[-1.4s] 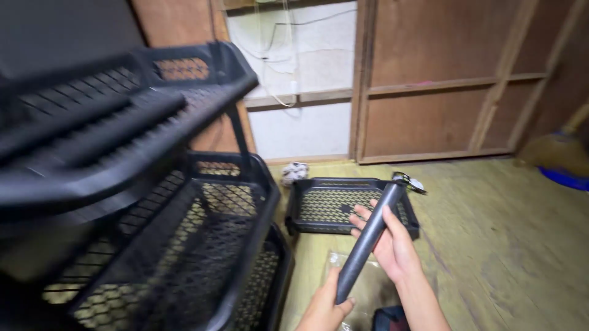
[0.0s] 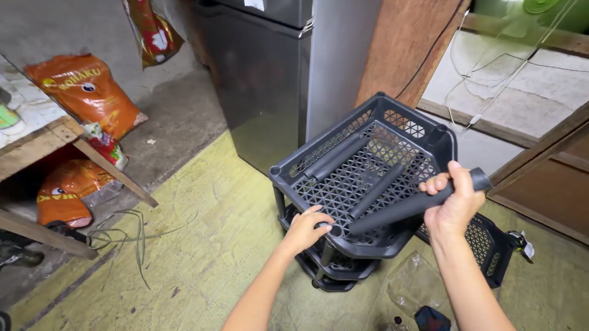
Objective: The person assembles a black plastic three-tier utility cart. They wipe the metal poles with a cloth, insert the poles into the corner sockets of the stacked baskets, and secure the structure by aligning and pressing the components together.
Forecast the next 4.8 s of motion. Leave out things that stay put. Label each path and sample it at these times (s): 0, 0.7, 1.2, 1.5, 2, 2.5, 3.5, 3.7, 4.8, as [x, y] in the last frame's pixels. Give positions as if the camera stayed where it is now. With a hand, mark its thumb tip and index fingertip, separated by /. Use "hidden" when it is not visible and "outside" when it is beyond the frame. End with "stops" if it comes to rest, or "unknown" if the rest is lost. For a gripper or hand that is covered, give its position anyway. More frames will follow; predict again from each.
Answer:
black plastic tiered cart: [359, 188] [359, 188] [359, 188] [359, 188] [354, 193] [351, 192] [347, 191] [352, 193] [351, 180]
black tube pole: [416, 203] [422, 232] [397, 220] [371, 213] [339, 208] [344, 204] [323, 201] stops
left hand: [331, 230]/[331, 223] [337, 230]/[340, 228] [336, 232]/[340, 230] [336, 231]/[341, 229] [335, 230]/[339, 228] [333, 228]/[339, 229] [336, 229]/[338, 226] [337, 226]/[337, 225] [329, 197]/[320, 162]
right hand: [455, 164]/[456, 175] [475, 204]/[471, 215] [436, 183]/[439, 197] [395, 174]/[399, 186] [338, 180]/[344, 189] [341, 183]/[352, 183] [387, 188]/[372, 195] [356, 221]/[361, 223] [362, 219]/[367, 219]

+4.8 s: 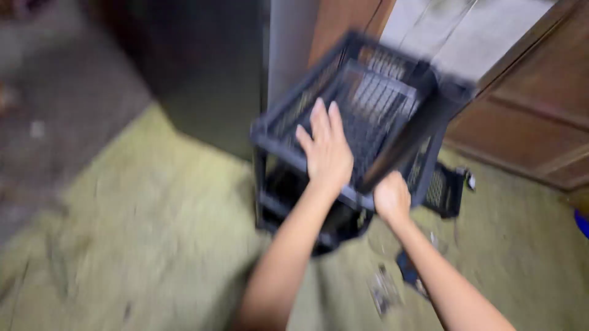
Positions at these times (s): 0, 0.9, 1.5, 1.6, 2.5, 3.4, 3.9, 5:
black plastic tiered cart: [354, 138] [357, 149] [354, 147] [353, 146] [343, 151] [367, 148] [366, 147] [373, 146]
left hand: [344, 158]/[332, 114] [344, 158]/[337, 120] [347, 148]/[340, 131] [349, 145]/[346, 140] [263, 163]/[253, 142] [318, 194]/[324, 180] [311, 193]/[318, 182] [330, 147]/[318, 138]
right hand: [381, 179]/[381, 179] [404, 176]/[421, 155] [389, 170]/[393, 164] [382, 169]/[387, 169] [309, 185]/[307, 161] [403, 207]/[400, 190] [392, 208]/[391, 193] [378, 86]/[392, 58]

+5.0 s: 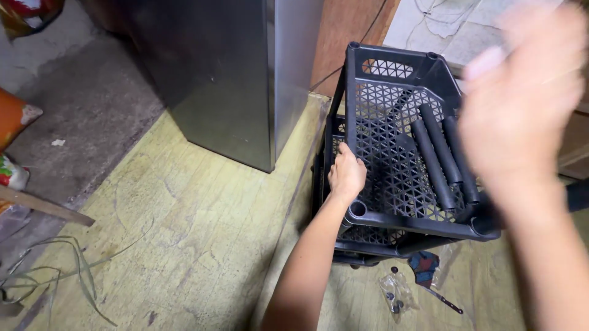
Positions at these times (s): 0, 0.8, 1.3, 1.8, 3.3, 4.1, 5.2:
black plastic tiered cart: [405, 156] [409, 159] [398, 162] [403, 154] [413, 157] [408, 155] [373, 166]
left hand: [359, 160]/[344, 150] [349, 150]/[350, 146] [351, 220]/[343, 197] [354, 218]/[342, 197] [529, 21]/outside [476, 217]/[460, 207] [413, 238]/[357, 220]
right hand: [438, 108]/[454, 78] [389, 169]/[388, 156] [383, 161]/[371, 161] [383, 167]/[379, 165] [482, 183]/[474, 183] [481, 189]/[475, 185] [450, 184]/[445, 189]

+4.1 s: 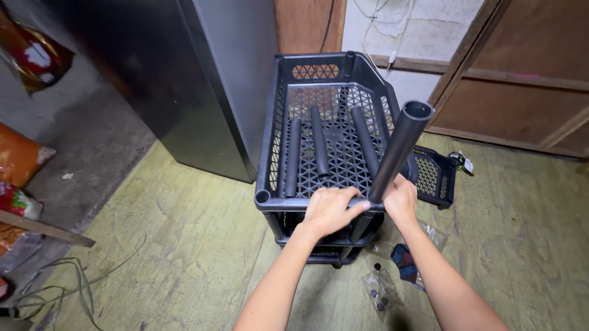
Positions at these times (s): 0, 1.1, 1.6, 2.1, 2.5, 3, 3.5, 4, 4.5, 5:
black plastic tiered cart: [327, 156] [309, 169] [328, 173] [321, 176] [318, 178] [321, 165] stops
black tube pole: [364, 141] [364, 141] [364, 141] [325, 187] [334, 176] [399, 136] [456, 100] [467, 60] [431, 55] [444, 30]
left hand: [363, 207]/[354, 200] [317, 232]/[272, 221] [261, 234]/[248, 218] [341, 200]/[334, 180] [329, 200]/[323, 177] [399, 149]/[392, 136] [421, 149]/[414, 136] [408, 145]/[409, 141] [410, 108]/[408, 103] [469, 20]/[451, 8]
right hand: [384, 180]/[381, 178] [375, 178]/[373, 183] [359, 215]/[363, 224] [390, 185]/[401, 194] [391, 183]/[412, 204] [412, 138]/[404, 145] [471, 71]/[476, 70] [474, 42]/[493, 32] [427, 48]/[447, 27] outside

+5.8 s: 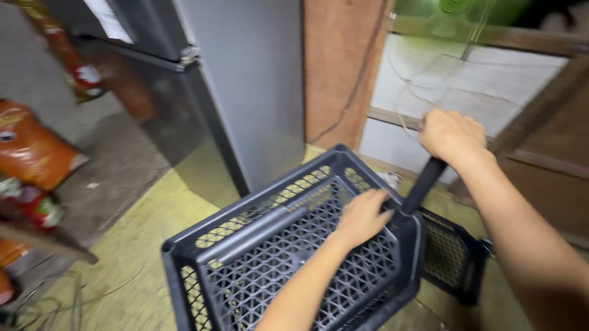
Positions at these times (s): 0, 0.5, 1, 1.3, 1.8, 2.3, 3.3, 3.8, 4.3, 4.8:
black tube pole: [265, 235] [267, 242] [318, 223] [364, 129] [369, 108] [347, 107] [348, 95] [351, 99] [351, 105] [353, 106]
left hand: [392, 213]/[389, 194] [270, 254]/[261, 238] [308, 195]/[311, 212] [315, 166]/[314, 163] [311, 182]/[315, 152] [315, 172]/[312, 145] [368, 72]/[356, 74] [368, 61]/[359, 71] [369, 69]/[363, 77] [368, 82]/[359, 79]
right hand: [426, 130]/[429, 132] [325, 215]/[322, 210] [314, 212]/[307, 197] [343, 139]/[345, 148] [347, 119]/[346, 127] [331, 121]/[335, 130] [338, 94]/[341, 97] [329, 112]/[333, 104] [334, 107]/[336, 106] [338, 102]/[342, 98]

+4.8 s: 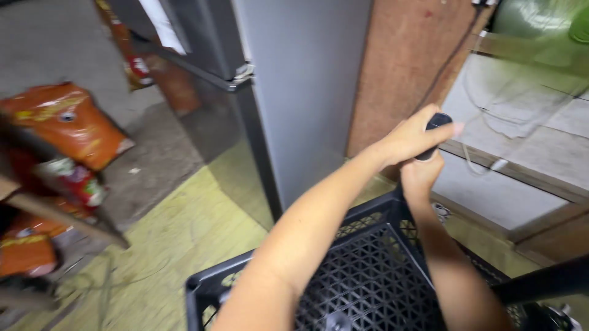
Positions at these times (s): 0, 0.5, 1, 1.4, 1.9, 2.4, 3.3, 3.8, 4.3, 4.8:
black tube pole: [425, 150] [410, 161] stops
black tube pole: [260, 278] [260, 278] [255, 290] [220, 293] [222, 265] [149, 264] [127, 251] [140, 255] [171, 235] [167, 253]
left hand: [461, 134]/[444, 124] [213, 239]/[211, 226] [190, 299]/[192, 277] [180, 292]/[187, 268] [188, 282]/[186, 267] [170, 295]/[174, 278] [159, 260]/[154, 238] [173, 242]/[170, 246] [197, 233]/[201, 221] [186, 285]/[198, 247]
right hand: [408, 145]/[413, 140] [327, 252]/[322, 250] [294, 289]/[288, 269] [265, 306]/[268, 281] [271, 234]/[278, 229] [98, 255]/[115, 254] [67, 232]/[84, 242] [59, 252]/[81, 260] [98, 219]/[114, 230] [294, 226]/[301, 227]

